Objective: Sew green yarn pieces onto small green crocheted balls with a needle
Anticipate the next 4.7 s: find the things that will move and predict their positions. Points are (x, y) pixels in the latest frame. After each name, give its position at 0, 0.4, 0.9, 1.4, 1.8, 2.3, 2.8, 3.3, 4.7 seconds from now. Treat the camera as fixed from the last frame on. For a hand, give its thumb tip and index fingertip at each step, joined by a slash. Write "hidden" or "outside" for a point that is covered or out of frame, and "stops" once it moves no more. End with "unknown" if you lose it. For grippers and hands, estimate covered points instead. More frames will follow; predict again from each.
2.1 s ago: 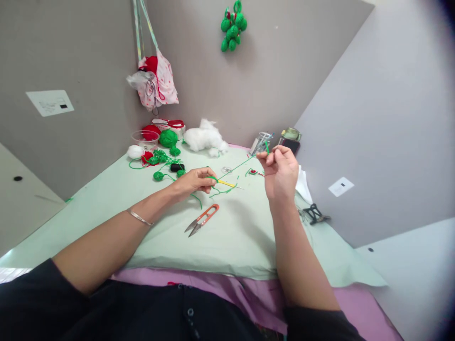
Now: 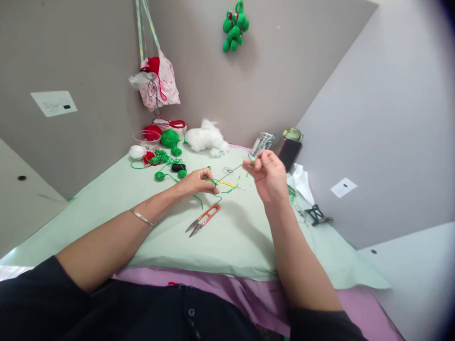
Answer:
needle threaded with green yarn: (259, 153) (230, 178) (229, 181) (227, 180) (224, 179) (228, 180) (226, 181) (224, 177) (232, 171)
left hand: (218, 185)/(212, 182) (220, 183)/(218, 180) (221, 181)/(219, 180) (220, 181)/(218, 180) (220, 182)/(222, 180) (221, 180)/(220, 180) stops
right hand: (265, 152)/(263, 156) (232, 171)/(229, 172) (232, 174)/(226, 177) (231, 174)/(225, 178) (229, 175)/(224, 178) (232, 174)/(225, 177) (229, 176)/(223, 179) (228, 175)/(223, 176) (237, 170)/(232, 171)

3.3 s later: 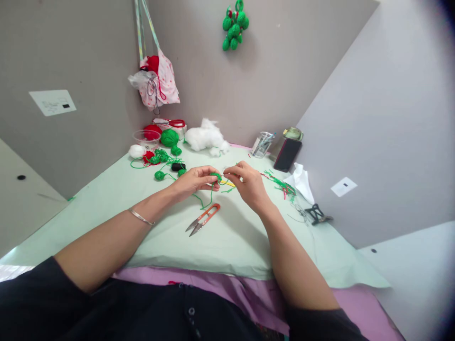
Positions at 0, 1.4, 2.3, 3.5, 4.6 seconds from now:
needle threaded with green yarn: (223, 176) (232, 171) (228, 177) (229, 179) (218, 180)
right hand: (227, 175)/(223, 176) (236, 169)/(232, 171) (232, 173)/(226, 175) (232, 174)/(226, 178) (222, 181)/(214, 180)

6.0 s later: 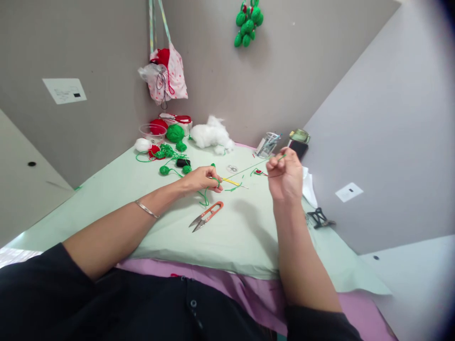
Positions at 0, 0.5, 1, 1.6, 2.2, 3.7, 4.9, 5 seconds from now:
small green and red crocheted piece: (216, 181) (221, 175) stops
needle threaded with green yarn: (288, 146) (234, 169) (233, 173) (232, 175) (230, 176) (223, 172) (244, 163) (236, 167)
left hand: (223, 186)/(216, 180) (223, 177)/(225, 174) (223, 174)/(225, 174) (224, 175)/(225, 176) (226, 176)/(227, 177) (221, 174)/(219, 172) stops
right hand: (284, 148)/(281, 154) (240, 171)/(237, 171) (238, 172)/(233, 174) (236, 173)/(232, 175) (234, 175)/(229, 176) (229, 176)/(219, 176) (248, 162)/(246, 163) (241, 167)/(237, 168)

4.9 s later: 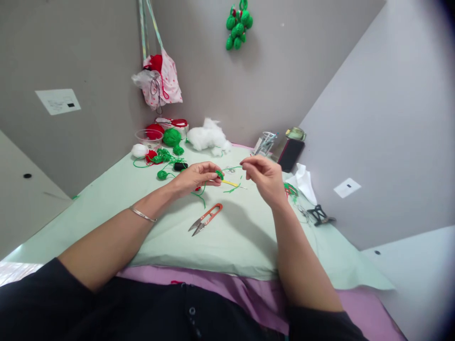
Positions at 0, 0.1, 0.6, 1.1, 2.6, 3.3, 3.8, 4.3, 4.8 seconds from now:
small green and red crocheted piece: (220, 175) (220, 175) (220, 176) (220, 177) (220, 180) (220, 183) (222, 182) (219, 186) (217, 182)
needle threaded with green yarn: (241, 165) (233, 168) (229, 172) (228, 174) (228, 176) (226, 178) (225, 176) (220, 178) (219, 176)
left hand: (220, 176)/(220, 173) (220, 175)/(220, 173) (220, 175)/(220, 175) (221, 175)/(221, 176) (222, 177)/(222, 181) (223, 180)/(224, 184) (221, 179)/(223, 182) (223, 180)/(221, 184) (222, 179)/(219, 181)
right hand: (245, 164)/(243, 165) (238, 169)/(234, 170) (234, 173)/(228, 175) (233, 173)/(228, 177) (233, 175)/(228, 178) (231, 178)/(225, 180) (229, 177)/(226, 179) (225, 181)/(219, 181) (221, 184)/(215, 185)

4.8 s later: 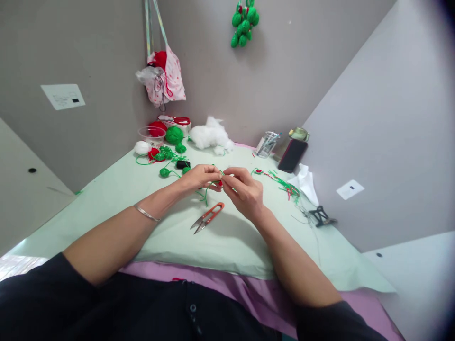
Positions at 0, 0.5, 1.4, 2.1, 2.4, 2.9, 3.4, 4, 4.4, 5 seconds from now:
needle threaded with green yarn: (223, 174) (251, 161) (236, 169) (232, 173) (229, 174) (223, 174) (236, 169) (233, 172) stops
right hand: (224, 183)/(219, 183) (248, 160)/(246, 166) (241, 169)/(236, 172) (237, 173)/(232, 176) (234, 175)/(229, 176) (228, 178)/(221, 175) (242, 167)/(238, 170) (237, 172)/(233, 174) stops

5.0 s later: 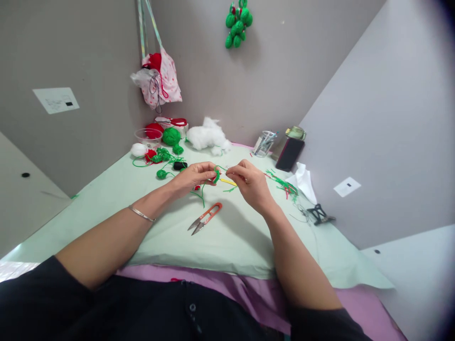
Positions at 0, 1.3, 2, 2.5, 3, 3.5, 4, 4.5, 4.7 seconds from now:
small green and red crocheted piece: (216, 176) (218, 176) (218, 189) (216, 185) (214, 185) (214, 187) (216, 180) (210, 176) (208, 172)
needle threaded with green yarn: (225, 173) (222, 173) (219, 180) (221, 175) (218, 176) (231, 171) (275, 148) (232, 182) hidden
left hand: (218, 174)/(220, 174) (219, 175)/(218, 176) (224, 186)/(220, 186) (222, 180)/(221, 182) (222, 178)/(220, 181) (222, 185)/(220, 182) (220, 177)/(220, 178) (216, 173)/(213, 171) (216, 175)/(212, 171)
right hand: (231, 174)/(226, 177) (227, 175)/(224, 175) (222, 181)/(219, 186) (225, 173)/(220, 175) (222, 175)/(218, 176) (231, 164)/(230, 172) (272, 150)/(275, 151) (235, 178)/(230, 171) (214, 212)/(205, 206)

